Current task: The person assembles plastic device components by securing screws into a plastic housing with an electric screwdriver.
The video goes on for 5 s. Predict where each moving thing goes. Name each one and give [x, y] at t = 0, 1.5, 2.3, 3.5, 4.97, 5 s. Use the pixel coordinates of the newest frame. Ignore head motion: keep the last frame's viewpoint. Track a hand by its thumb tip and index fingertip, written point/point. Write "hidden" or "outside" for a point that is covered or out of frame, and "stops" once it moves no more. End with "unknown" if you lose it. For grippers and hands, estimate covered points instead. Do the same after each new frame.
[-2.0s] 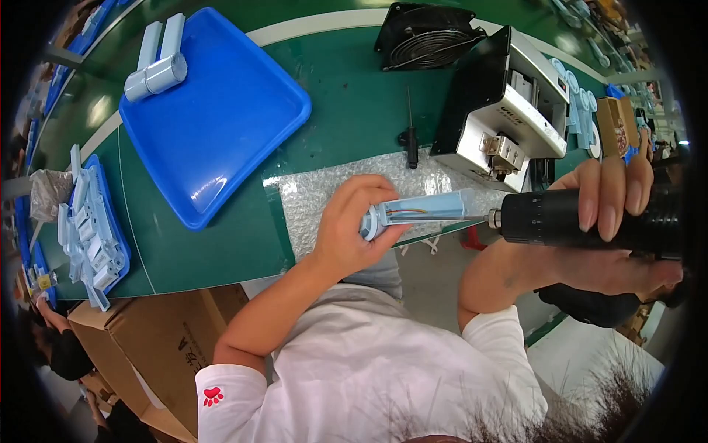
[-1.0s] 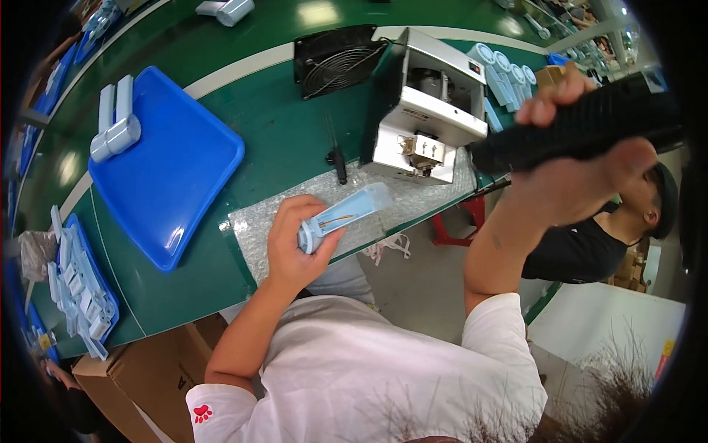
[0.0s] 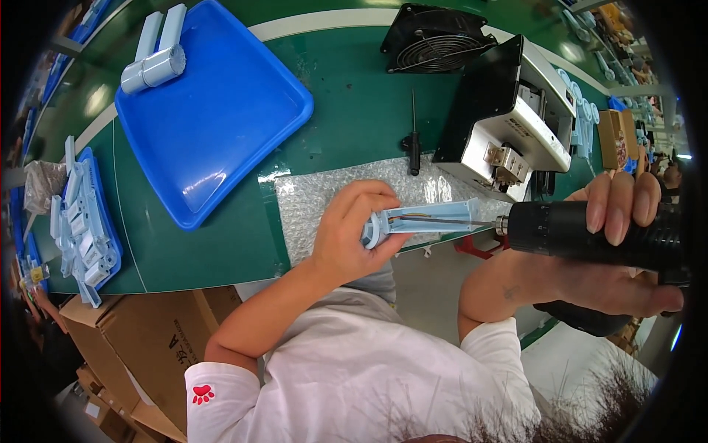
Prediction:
black electric screwdriver: [586, 233] [676, 183] [621, 275] [659, 279] [581, 245] [580, 245]
light blue plastic housing: [414, 220] outside stops
light blue plastic housing: [140, 58] [137, 63] [412, 216] [394, 203] [406, 230] [405, 230]
left hand: [403, 230]/[396, 204] [146, 74]/[129, 78] [391, 223]/[387, 200] [380, 218]/[367, 189] [394, 239]/[387, 211] [394, 240]/[387, 211]

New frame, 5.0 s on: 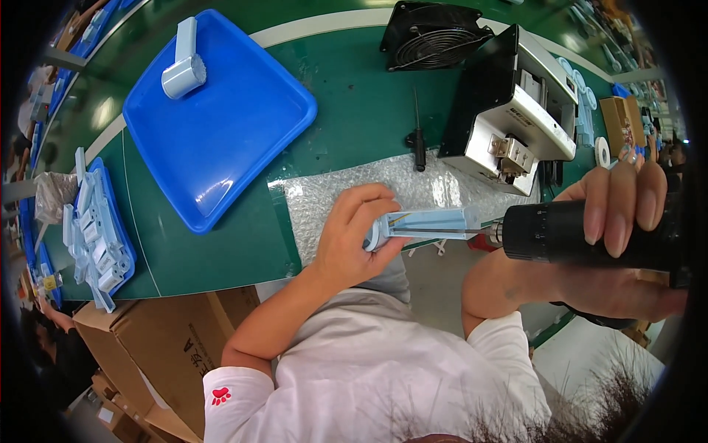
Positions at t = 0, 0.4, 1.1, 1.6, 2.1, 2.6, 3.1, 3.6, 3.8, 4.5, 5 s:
black electric screwdriver: [586, 233] [591, 245] [668, 174] [607, 222] [597, 226] [605, 234] [672, 296] [658, 258] [672, 206] [628, 256] [595, 203]
light blue plastic housing: [414, 226] [423, 229] [420, 213] [418, 222] [422, 228] [428, 224] [379, 156] outside stops
light blue plastic housing: [184, 63] [184, 63] [184, 63] [184, 63] [184, 63] [184, 63] [184, 63] [184, 63] [197, 63] [430, 215] [412, 219]
left hand: [404, 237]/[396, 208] [406, 237]/[399, 209] [394, 222]/[387, 198] [407, 232]/[399, 205] [407, 238]/[400, 208] [407, 236]/[403, 206] [364, 180]/[349, 156] [209, 34]/[184, 30] [194, 64]/[191, 74] [396, 220]/[388, 191] [405, 229]/[393, 199]

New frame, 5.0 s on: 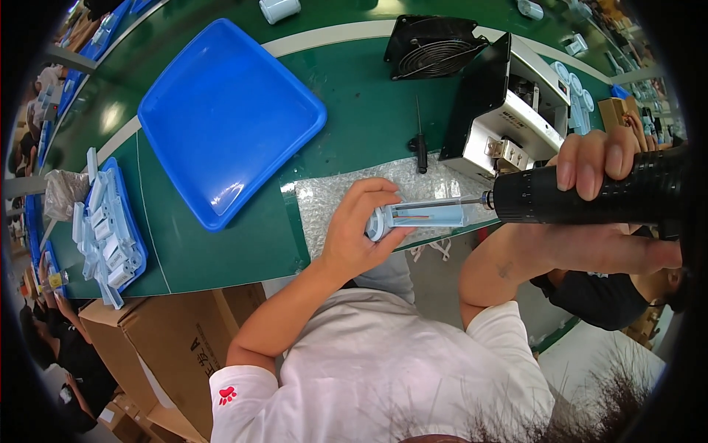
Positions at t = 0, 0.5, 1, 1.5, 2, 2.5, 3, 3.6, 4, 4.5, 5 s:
black electric screwdriver: [581, 194] [582, 205] [665, 161] [619, 233] [583, 207] [609, 226] [645, 142] [591, 201] [582, 207] [582, 211] [646, 239]
light blue plastic housing: [414, 217] [416, 218] [425, 199] [420, 208] [416, 214] [425, 214] [415, 201] [421, 214] [423, 218] [424, 217] [261, 59]
left hand: [408, 228]/[397, 200] [410, 227]/[399, 199] [397, 214]/[391, 192] [404, 219]/[400, 196] [407, 226]/[399, 200] [405, 225]/[404, 200] [397, 215]/[389, 192] [408, 223]/[401, 199] [410, 228]/[403, 203] [405, 225]/[400, 198] [273, 74]/[261, 75]

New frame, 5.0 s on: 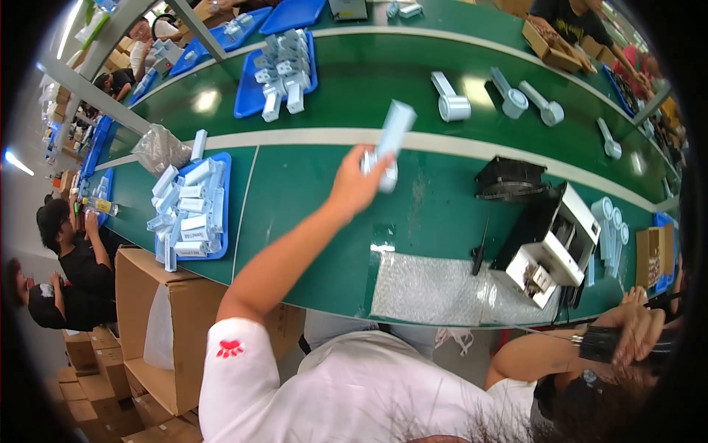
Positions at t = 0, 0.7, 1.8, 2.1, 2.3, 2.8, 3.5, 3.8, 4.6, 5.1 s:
black electric screwdriver: [619, 346] [570, 299] [604, 287] [604, 288] [604, 293] [597, 316] [582, 324] [590, 322] [594, 316] [589, 319]
light blue plastic housing: [388, 144] [425, 44] stops
blue plastic tray: [277, 75] [287, 70] [314, 85] [294, 108] [295, 135] [290, 149] [303, 180] [309, 180] [338, 167] [324, 171]
left hand: [394, 161]/[382, 154] [255, 118]/[256, 114] [375, 105]/[365, 100] [322, 155]/[316, 149] [292, 200]/[287, 190] [284, 215]/[285, 206] [262, 253]/[258, 235] [270, 257]/[274, 243] [297, 232]/[299, 214] [381, 249]/[374, 234]
right hand: [641, 381]/[651, 344] [628, 350]/[658, 265] [615, 331]/[608, 263] [622, 334]/[643, 251] [621, 335]/[641, 246] [614, 366]/[641, 268] [604, 378]/[631, 267] [608, 363]/[630, 269] [614, 357]/[630, 270] [609, 364]/[628, 267]

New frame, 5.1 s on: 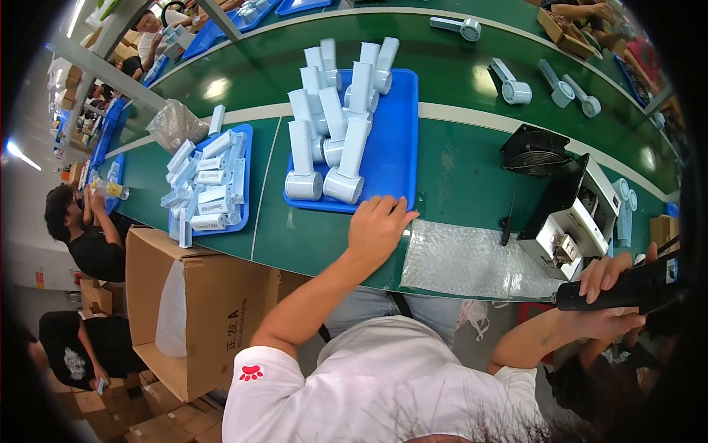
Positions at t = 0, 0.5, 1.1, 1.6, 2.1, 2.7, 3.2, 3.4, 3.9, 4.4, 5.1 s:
black electric screwdriver: [619, 289] [634, 303] [651, 233] [652, 228] [661, 270] [660, 266] [657, 266] [655, 272] [655, 275] [646, 252] [621, 149]
light blue plastic housing: [302, 168] [314, 145] [451, 245] [486, 257] [481, 258] [476, 256] [476, 257] [479, 259] [477, 257] [475, 252] [519, 251]
blue plastic tray: [354, 142] [400, 151] stops
left hand: [412, 221]/[405, 205] [358, 197]/[340, 173] [453, 276]/[450, 237] [481, 270]/[480, 250] [478, 270]/[481, 249] [475, 269]/[478, 249] [475, 269]/[477, 249] [476, 270]/[479, 250] [477, 270]/[479, 250] [474, 266]/[476, 247] [516, 291]/[532, 251]
right hand: [640, 332]/[651, 241] [654, 329]/[658, 264] [669, 253]/[678, 225] unknown

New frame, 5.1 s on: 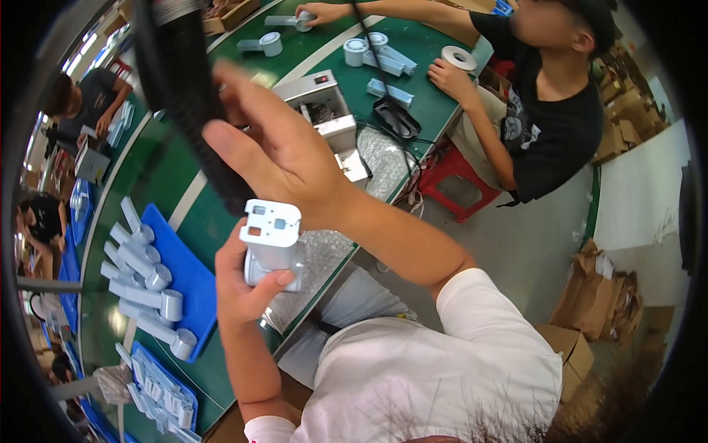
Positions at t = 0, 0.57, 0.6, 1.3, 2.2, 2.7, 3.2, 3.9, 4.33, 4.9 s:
black electric screwdriver: [194, 100] [268, 63] [273, 68] [305, 88] [306, 100] [304, 85] [411, 42] [303, 72] [313, 68] [277, 121]
light blue plastic housing: [272, 244] [309, 155] [312, 153] [294, 163] [302, 170] [275, 185] [298, 256] [288, 265] [287, 265] [305, 180]
small black manual screwdriver: hidden [362, 161] [360, 162] [369, 208] [365, 210] [332, 225] [303, 237] [303, 237] [303, 237] hidden
left hand: [287, 278]/[274, 233] [309, 182]/[288, 163] [315, 180]/[294, 159] [304, 186]/[286, 173] [309, 194]/[291, 176] [286, 213]/[266, 197] [308, 275]/[289, 267] [299, 276]/[281, 269] [299, 276]/[282, 269] [304, 232]/[292, 204]
right hand: [227, 138]/[222, 77] [362, 162]/[355, 137] [365, 165]/[357, 140] [368, 210]/[357, 198] [362, 207]/[349, 191] [331, 233]/[325, 226] [447, 10]/outside [295, 56]/[282, 40] [333, 27]/[304, 35] [366, 78]/[334, 78]

